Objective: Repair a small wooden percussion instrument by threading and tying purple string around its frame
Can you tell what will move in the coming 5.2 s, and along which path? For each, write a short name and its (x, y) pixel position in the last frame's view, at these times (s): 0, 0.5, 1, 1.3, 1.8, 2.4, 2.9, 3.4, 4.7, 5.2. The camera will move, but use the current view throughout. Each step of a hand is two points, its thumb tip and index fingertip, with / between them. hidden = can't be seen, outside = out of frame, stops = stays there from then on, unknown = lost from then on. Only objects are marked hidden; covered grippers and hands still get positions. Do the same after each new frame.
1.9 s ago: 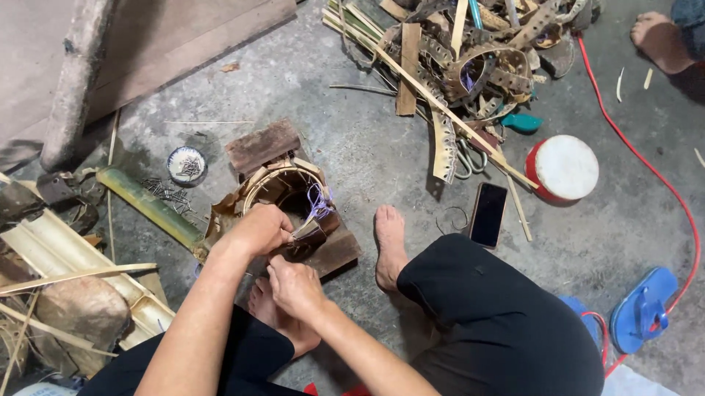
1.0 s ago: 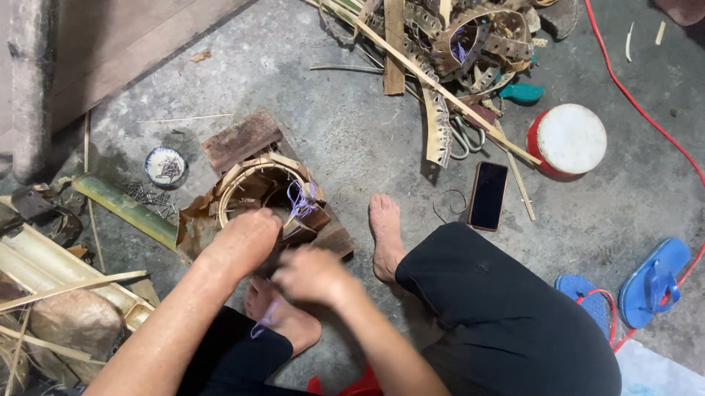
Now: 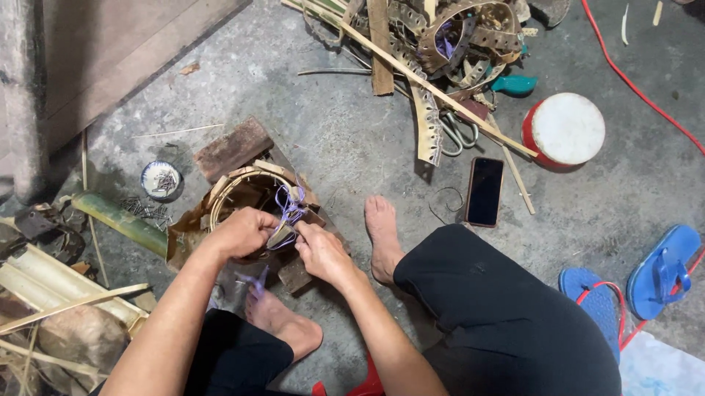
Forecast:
purple string: (264, 264) (265, 253) (268, 250) (270, 250) (276, 248) (278, 248) (276, 239) (286, 235) (310, 230) (297, 234)
left hand: (272, 233)/(280, 236) (275, 224)/(286, 228) (280, 227)/(284, 227) (281, 221)/(281, 222) (287, 224)/(291, 204) (289, 222)/(288, 189) (288, 221)/(294, 214) (273, 232)/(283, 226) (288, 257)/(289, 262) (288, 282)/(281, 289)
right hand: (298, 246)/(296, 228) (297, 249)/(295, 233) (298, 253)/(294, 231) (299, 253)/(294, 229) (304, 236)/(294, 224) (301, 235)/(297, 234) (304, 234)/(300, 226) (314, 225)/(310, 220) (363, 228)/(365, 236) (353, 181)/(352, 192)

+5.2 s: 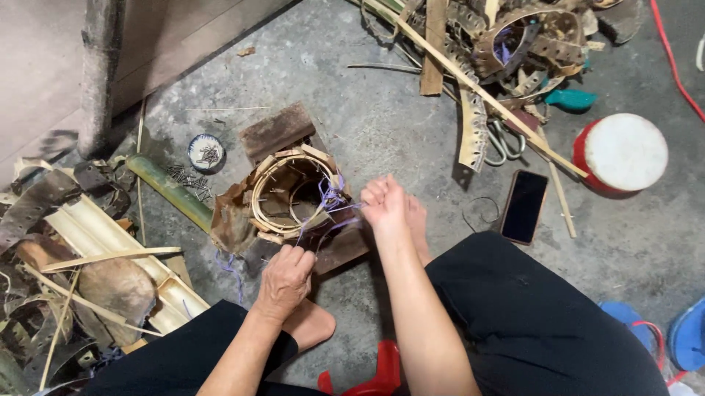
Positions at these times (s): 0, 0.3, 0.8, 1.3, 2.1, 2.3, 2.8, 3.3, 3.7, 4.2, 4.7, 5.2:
purple string: (328, 218) (330, 215) (338, 225) (331, 233) (328, 238) (334, 239) (332, 232) (326, 231) (315, 226) (320, 226) (316, 229) (315, 235)
left hand: (314, 261)/(307, 268) (310, 257)/(301, 269) (311, 242)/(307, 239) (328, 243)/(330, 243) (332, 241)/(341, 242) (336, 239)/(343, 238) (322, 248)/(330, 246) (297, 256)/(307, 254) (272, 246)/(278, 249) (279, 204)/(277, 213) (274, 209)/(289, 212) (294, 253)/(294, 256)
right hand: (389, 175)/(387, 185) (393, 165)/(389, 174) (387, 226)/(382, 239) (351, 237)/(343, 253) (314, 290)/(317, 293) (354, 248)/(347, 239) (374, 215)/(368, 228) (365, 184)/(371, 196) (370, 187)/(370, 195) (353, 195)/(354, 213) (335, 229)/(337, 227) (324, 235)/(334, 233)

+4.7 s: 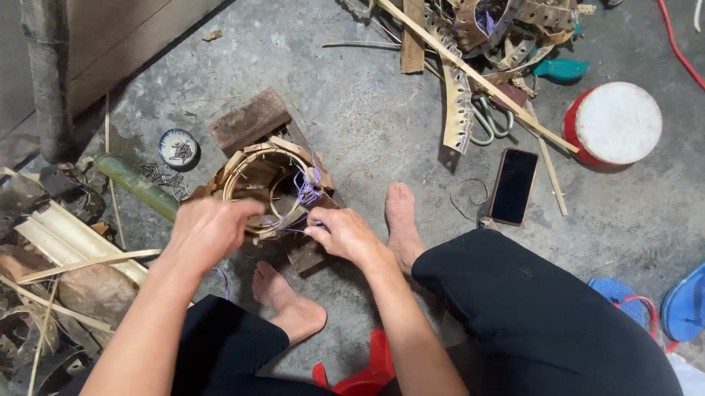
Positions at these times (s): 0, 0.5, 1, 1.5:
left hand: (240, 213)/(258, 215) (267, 257)/(269, 259) (273, 261)/(272, 267) (294, 248)/(292, 232)
right hand: (308, 229)/(311, 226) (297, 235)/(308, 233) (294, 235)/(294, 235) (295, 233)/(292, 233)

